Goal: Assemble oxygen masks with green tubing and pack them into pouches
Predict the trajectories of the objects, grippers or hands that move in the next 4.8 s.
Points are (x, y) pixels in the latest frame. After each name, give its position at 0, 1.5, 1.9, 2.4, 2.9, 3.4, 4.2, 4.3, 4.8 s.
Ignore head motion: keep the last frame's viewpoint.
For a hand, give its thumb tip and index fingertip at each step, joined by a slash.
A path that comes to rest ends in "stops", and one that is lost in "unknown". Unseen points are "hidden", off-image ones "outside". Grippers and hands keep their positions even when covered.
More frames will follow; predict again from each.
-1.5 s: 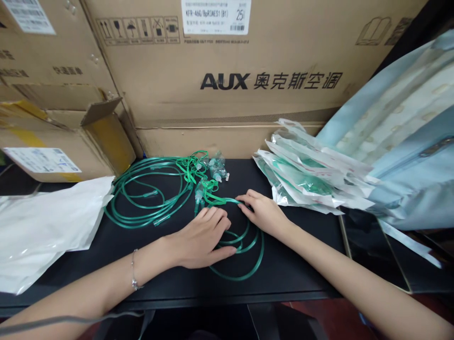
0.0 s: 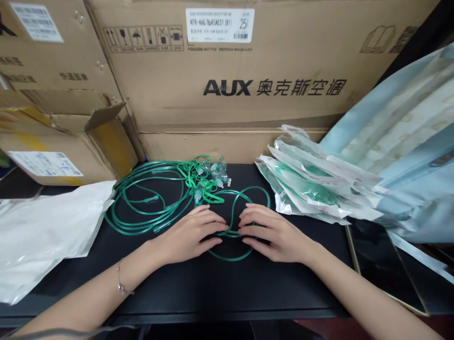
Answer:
oxygen mask with green tubing: (228, 217) (228, 224) (228, 224) (228, 224) (226, 225) (215, 221) (201, 217) (199, 217) (203, 223)
white and clear pouch: (50, 230) hidden (235, 162) (235, 172) (234, 177) (238, 176) (238, 176) (238, 176) (234, 177)
left hand: (221, 240)/(230, 231) (121, 180)/(142, 159) (227, 180)/(236, 178) (211, 169)/(212, 166) (217, 202)/(197, 188) (191, 203)/(191, 195) (177, 196)/(188, 179) (178, 195)/(190, 176) (187, 201)/(200, 196)
right hand: (246, 240)/(237, 237) (282, 173)/(282, 144) (250, 182)/(247, 161) (255, 178)/(245, 175) (255, 178)/(246, 175) (259, 176)/(250, 174) (260, 175)/(251, 173) (260, 175)/(251, 173) (257, 177)/(248, 177)

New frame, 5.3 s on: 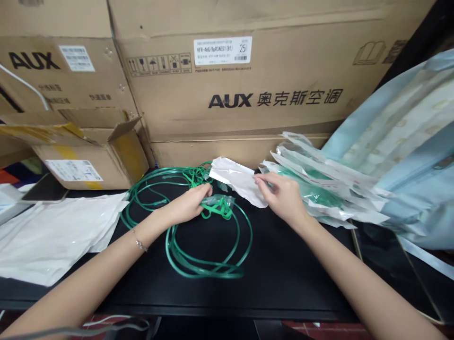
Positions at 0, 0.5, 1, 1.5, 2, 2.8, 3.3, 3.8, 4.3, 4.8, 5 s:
oxygen mask with green tubing: (211, 230) (211, 240) (219, 238) (217, 237) (215, 236) (221, 239) (217, 238) (212, 239) (215, 244) (222, 229) (221, 230)
left hand: (202, 203)/(212, 199) (211, 217)/(218, 202) (216, 256)/(231, 235) (228, 217)/(237, 210) (227, 216)/(215, 193) (219, 216)/(218, 213) (212, 218)/(216, 217) (223, 218)/(221, 208) (224, 233)/(235, 212) (230, 214)/(228, 187) (225, 214)/(222, 190)
right hand: (259, 180)/(252, 181) (256, 182)/(249, 181) (255, 184)/(248, 182) (256, 183)/(249, 182) (258, 182)/(251, 180) (257, 183)/(250, 181) (255, 184)/(248, 183) (262, 185)/(252, 188) (258, 184)/(248, 185) (250, 185)/(248, 187) (249, 185)/(247, 187)

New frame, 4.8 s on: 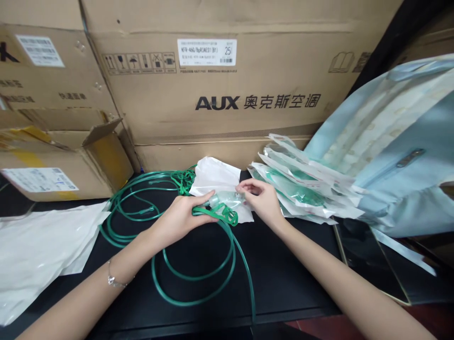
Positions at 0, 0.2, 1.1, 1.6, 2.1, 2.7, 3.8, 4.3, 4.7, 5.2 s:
oxygen mask with green tubing: (213, 236) (212, 237) (214, 232) (218, 234) (214, 236) (218, 239) (223, 241) (222, 226) (219, 221) (215, 222)
white and clear pouch: (220, 187) (219, 187) (228, 189) (230, 193) (225, 194) (225, 197) (227, 208) (222, 191) (215, 199) (213, 198)
left hand: (220, 219)/(217, 191) (215, 220)/(211, 194) (210, 206)/(210, 195) (213, 213)/(221, 205) (201, 224)/(200, 222) (197, 230)/(204, 227) (208, 238)/(211, 207) (208, 219)/(191, 187) (208, 219)/(204, 199) (202, 208)/(195, 205)
right hand: (239, 188)/(237, 190) (238, 188)/(237, 190) (218, 216)/(217, 217) (222, 229)/(226, 230) (220, 232)/(226, 232) (222, 233)/(225, 238) (259, 265)/(257, 231) (243, 224)/(243, 218) (234, 194)/(236, 213) (236, 224)/(225, 215)

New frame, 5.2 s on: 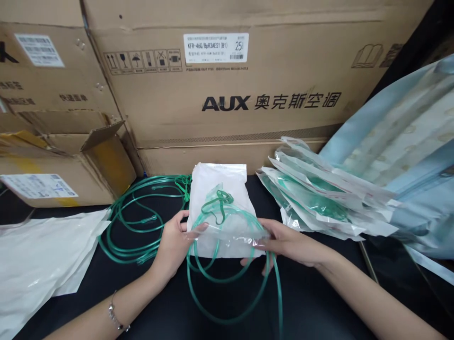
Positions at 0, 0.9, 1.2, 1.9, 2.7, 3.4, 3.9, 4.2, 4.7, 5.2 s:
oxygen mask with green tubing: (224, 238) (224, 234) (222, 231) (221, 236) (223, 239) (216, 253) (218, 245) (219, 246) (228, 249) (228, 230)
white and clear pouch: (221, 210) (218, 209) (217, 207) (218, 205) (221, 207) (215, 214) (216, 214) (218, 213) (220, 219) (221, 196)
left hand: (209, 222)/(200, 216) (209, 228)/(196, 212) (209, 223)/(194, 210) (216, 248)/(206, 215) (182, 284)/(169, 273) (167, 291)/(163, 297) (185, 244)/(174, 226) (190, 240)/(188, 223) (209, 242)/(206, 228) (211, 228)/(202, 207)
right hand: (249, 244)/(235, 230) (261, 257)/(261, 258) (261, 239)/(266, 243) (250, 235)/(265, 248) (250, 228)/(270, 254) (241, 250)/(251, 265) (242, 248)/(251, 266) (246, 257)/(243, 247) (252, 228)/(272, 247) (268, 253)/(261, 245)

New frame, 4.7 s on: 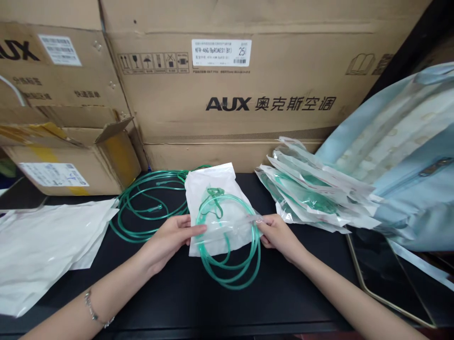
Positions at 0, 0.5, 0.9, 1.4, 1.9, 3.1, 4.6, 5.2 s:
oxygen mask with green tubing: (226, 234) (227, 217) (225, 218) (229, 219) (227, 223) (216, 206) (242, 176) (239, 224)
white and clear pouch: (220, 209) (222, 187) (221, 197) (224, 196) (224, 203) (206, 194) (231, 181) (231, 253)
left hand: (209, 226)/(206, 216) (212, 215)/(204, 198) (213, 221)/(208, 201) (220, 231)/(208, 204) (216, 234)/(212, 210) (210, 220)/(206, 207) (200, 230)/(216, 210) (225, 177)/(229, 168)
right hand: (248, 217)/(266, 234) (260, 235)/(256, 231) (248, 217)/(255, 221) (251, 213)/(261, 223) (249, 227)/(249, 232) (246, 249)/(238, 239) (272, 169)/(262, 165) (243, 186)/(229, 181)

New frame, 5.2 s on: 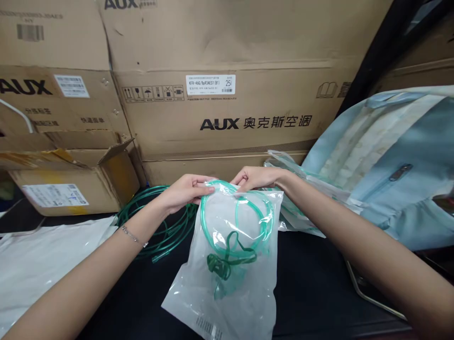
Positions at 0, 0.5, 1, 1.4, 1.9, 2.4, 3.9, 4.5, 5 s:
oxygen mask with green tubing: (234, 234) (220, 236) (217, 235) (219, 252) (218, 247) (225, 247) (222, 232) stops
white and clear pouch: (228, 263) (208, 270) (203, 263) (211, 272) (213, 268) (226, 269) (223, 247) (224, 239) (220, 242)
left hand: (219, 190)/(223, 181) (215, 185)/(212, 186) (217, 184)/(214, 185) (221, 195)/(218, 192) (217, 193)/(213, 190) (218, 199)/(218, 194) (214, 195)/(215, 187) (209, 191)/(210, 185) (208, 217)/(207, 214)
right hand: (236, 198)/(223, 193) (228, 189)/(223, 193) (228, 199)/(227, 205) (221, 210)/(225, 213) (224, 207)/(215, 197) (229, 208)/(231, 204) (231, 191)/(229, 186) (232, 194)/(228, 190) (237, 209)/(234, 208)

